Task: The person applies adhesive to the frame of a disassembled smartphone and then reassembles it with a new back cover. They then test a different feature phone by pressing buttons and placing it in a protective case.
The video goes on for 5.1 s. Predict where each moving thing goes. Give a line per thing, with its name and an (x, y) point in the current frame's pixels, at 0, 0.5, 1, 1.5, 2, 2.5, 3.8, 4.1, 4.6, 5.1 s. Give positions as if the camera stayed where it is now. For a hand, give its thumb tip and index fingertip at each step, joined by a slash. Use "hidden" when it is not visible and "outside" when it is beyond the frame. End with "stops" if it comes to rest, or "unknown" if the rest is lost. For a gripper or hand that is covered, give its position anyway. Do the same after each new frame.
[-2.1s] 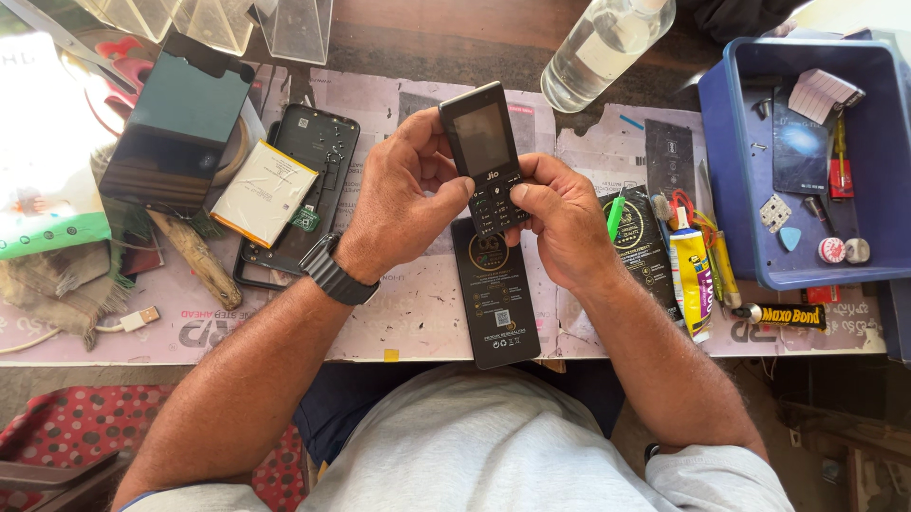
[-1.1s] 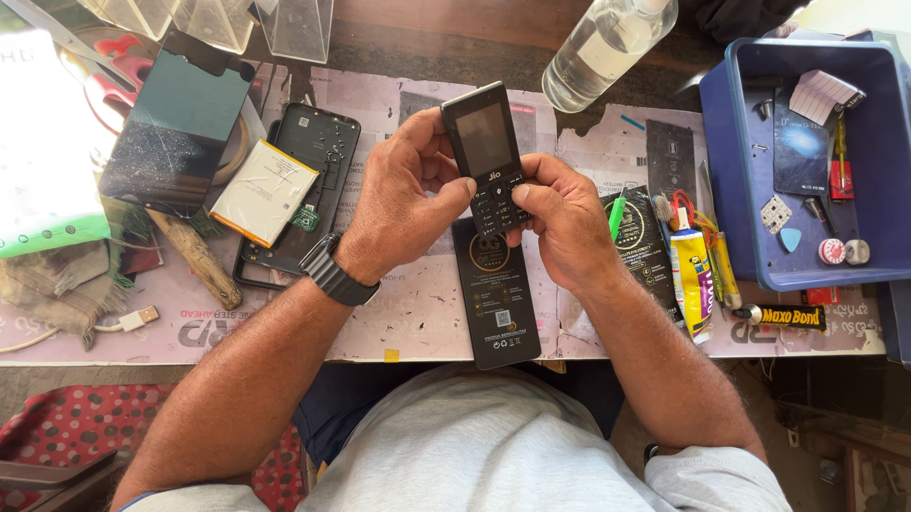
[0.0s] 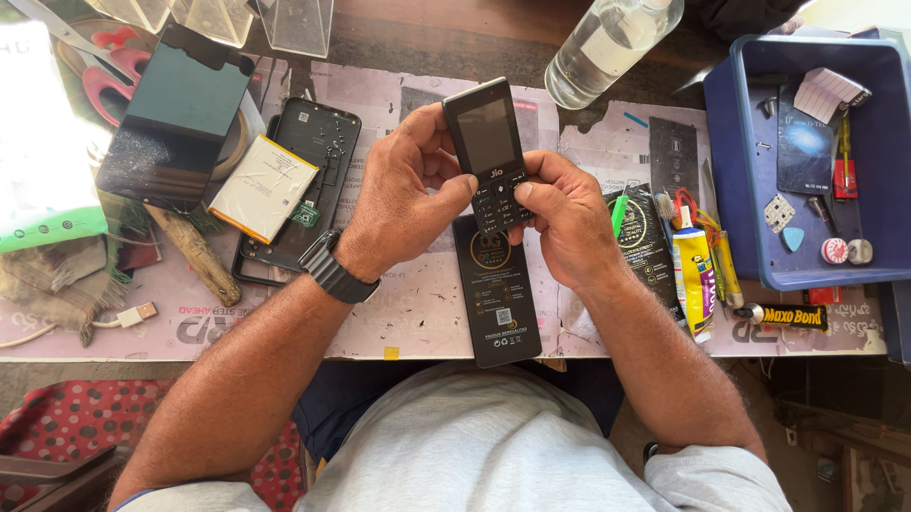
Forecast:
right hand: (523, 187)/(505, 174) (523, 187)/(505, 174) (524, 188)/(506, 176) (521, 195)/(501, 176) (520, 196)/(501, 178) (522, 198)/(502, 179) (525, 224)/(483, 176) (524, 219)/(485, 173) (522, 222)/(492, 184) (521, 221)/(492, 183)

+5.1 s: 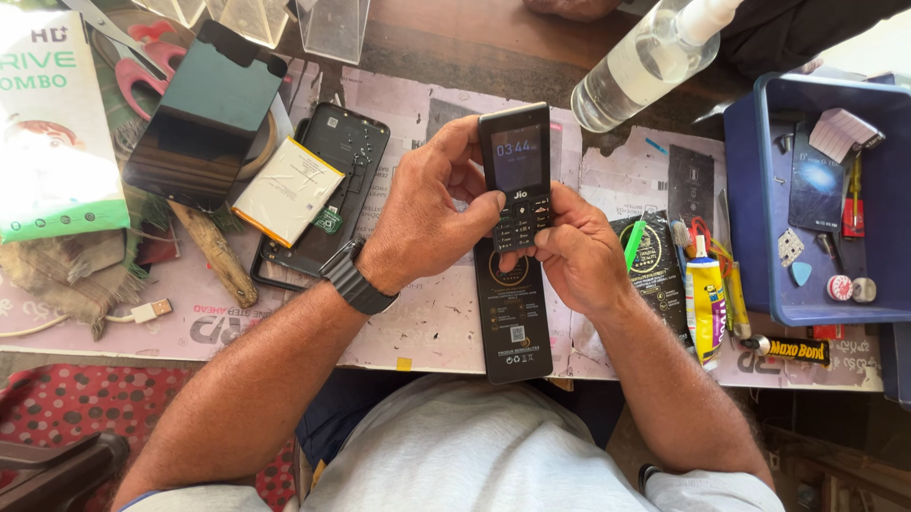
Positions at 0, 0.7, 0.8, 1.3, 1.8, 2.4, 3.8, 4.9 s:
black Jio keypad phone: (517, 176) (516, 176) (513, 174) (469, 151) (450, 160) stops
left hand: (492, 199)/(496, 126) (492, 200)/(495, 127) (484, 192)/(488, 125) (450, 143)/(446, 90) (517, 283)/(515, 236) (493, 471)/(504, 425) (277, 387)/(275, 372) (450, 381)/(483, 330)
right hand: (542, 239)/(515, 199) (544, 242)/(518, 197) (544, 233)/(520, 190) (588, 212)/(601, 193) (575, 424)/(593, 406) (519, 454)/(530, 436) (519, 410)/(536, 392) (531, 277)/(537, 225)

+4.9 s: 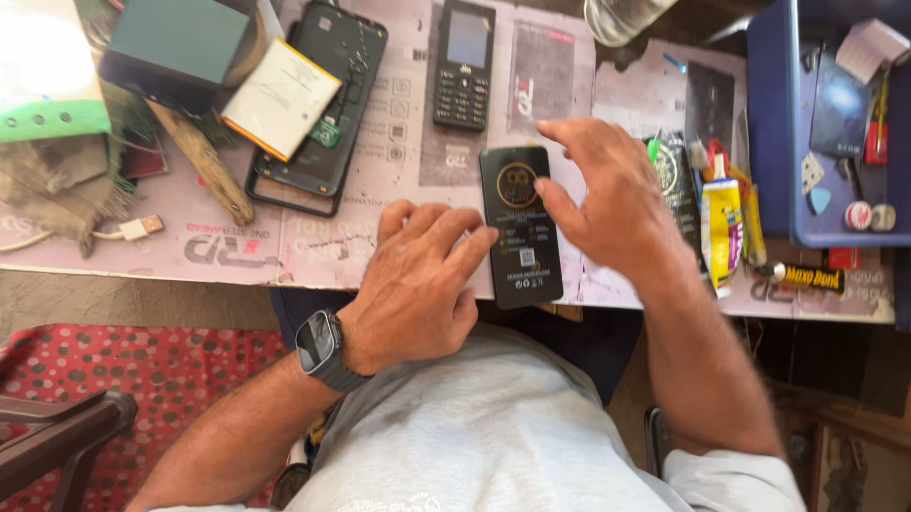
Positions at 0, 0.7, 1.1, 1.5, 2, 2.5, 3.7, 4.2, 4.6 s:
black Jio keypad phone: (464, 65) (460, 48) (472, 86) stops
wooden drawer: hidden hidden hidden (329, 278) (292, 294) (270, 347) (272, 345) (278, 336) (286, 341)
left hand: (459, 288)/(493, 230) (460, 217)/(456, 197) (295, 297)/(289, 295) (275, 290)/(268, 286) (268, 338)/(278, 341) (270, 389)/(288, 382) (333, 399)/(319, 384) (307, 375)/(280, 351) (302, 377)/(281, 363)
right hand: (540, 184)/(547, 124) (437, 79)/(486, 22) (501, 172)/(521, 125) (539, 297)/(564, 256) (461, 419)/(450, 389) (478, 397)/(469, 372) (473, 143)/(495, 127) (440, 391)/(433, 335) (450, 382)/(435, 346)

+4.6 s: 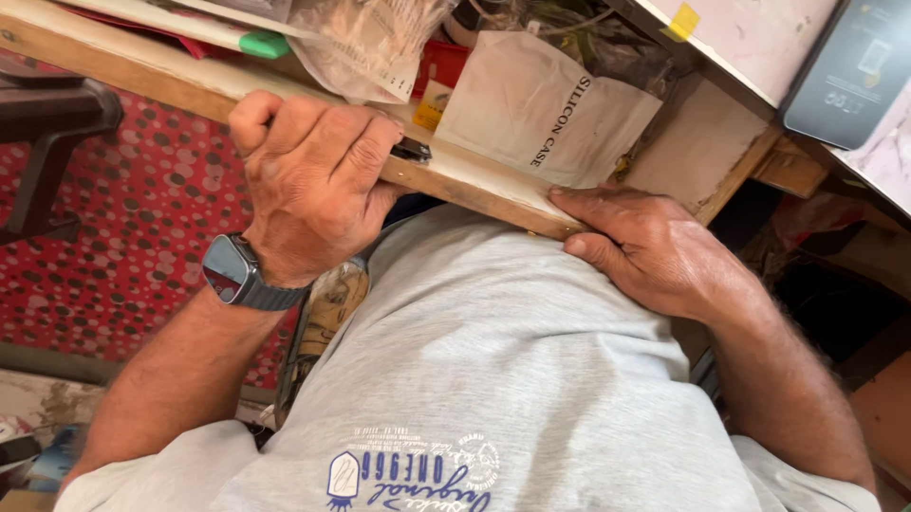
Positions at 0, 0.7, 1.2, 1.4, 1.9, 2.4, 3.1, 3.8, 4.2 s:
wooden drawer: (356, 121) (342, 121) (364, 126) (372, 127) (467, 114) (380, 26) stops
white silicon case pouch: (548, 111) (496, 167) (517, 184) (516, 186) (700, 159) hidden hidden hidden hidden
left hand: (398, 163)/(387, 130) (380, 190)/(374, 151) (390, 178)/(382, 148) (402, 174)/(389, 145) (429, 124)/(377, 47) (615, 229)/(659, 214) (705, 204)/(891, 84) (730, 178)/(778, 152) (773, 172)/(785, 161)
right hand: (566, 247)/(555, 198) (553, 192)/(549, 145) (585, 232)/(567, 212) (587, 225)/(572, 196) (666, 328)/(689, 322) (767, 341)/(801, 342) outside outside outside

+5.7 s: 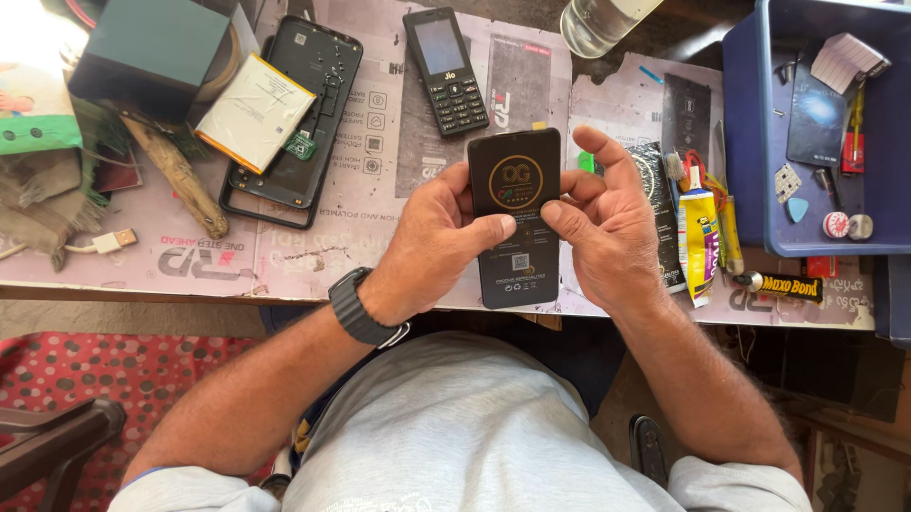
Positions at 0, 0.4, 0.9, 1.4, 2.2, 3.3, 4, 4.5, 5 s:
black Jio keypad phone: (446, 71) (446, 71) (446, 71) (472, 49) (568, 151) (571, 185) (564, 198) (564, 182) (543, 158)
black OG screen protector: (515, 219) (519, 235) (483, 229) (500, 228) (514, 234) stops
left hand: (508, 227)/(514, 175) (507, 237)/(515, 190) (478, 218)/(471, 184) (499, 216)/(468, 176) (525, 141)/(517, 94) (529, 181)/(556, 120) (528, 167)/(529, 149) (522, 172)/(534, 119) (527, 161)/(525, 102)
right hand: (548, 208)/(578, 131) (531, 215)/(560, 133) (507, 84)/(537, 29) (462, 41)/(463, 6) (611, 115)/(538, 122) (603, 152)/(525, 182) (576, 155)/(507, 174) (585, 146)/(514, 178) (544, 206)/(565, 107)

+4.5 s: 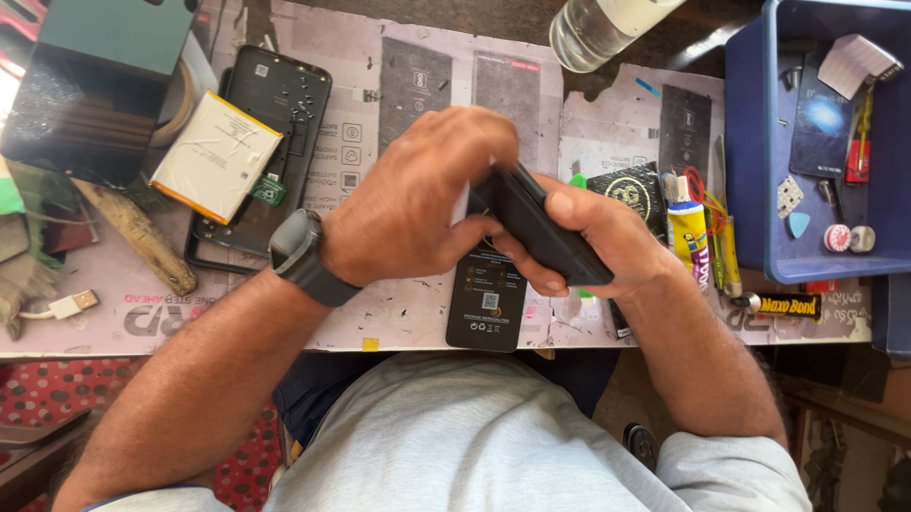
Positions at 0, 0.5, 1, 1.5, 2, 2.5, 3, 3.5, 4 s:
black Jio keypad phone: (541, 225) (520, 200) (470, 182) (427, 128) (437, 132) (438, 144) (439, 148) (450, 125) (452, 127)
left hand: (496, 215)/(504, 165) (500, 207)/(496, 140) (492, 192)/(521, 175) (366, 47)/(467, 96) (366, 51)/(467, 115) (383, 58)/(486, 125) (418, 89)/(490, 142) (453, 88)/(436, 119) (445, 84)/(422, 112)
right hand: (561, 192)/(489, 215) (522, 248)/(539, 146) (507, 130)/(520, 99) (463, 180)/(459, 77) (481, 158)/(475, 80) (491, 130)/(501, 80) (498, 116)/(509, 81) (644, 92)/(703, 73) (636, 82)/(716, 53)

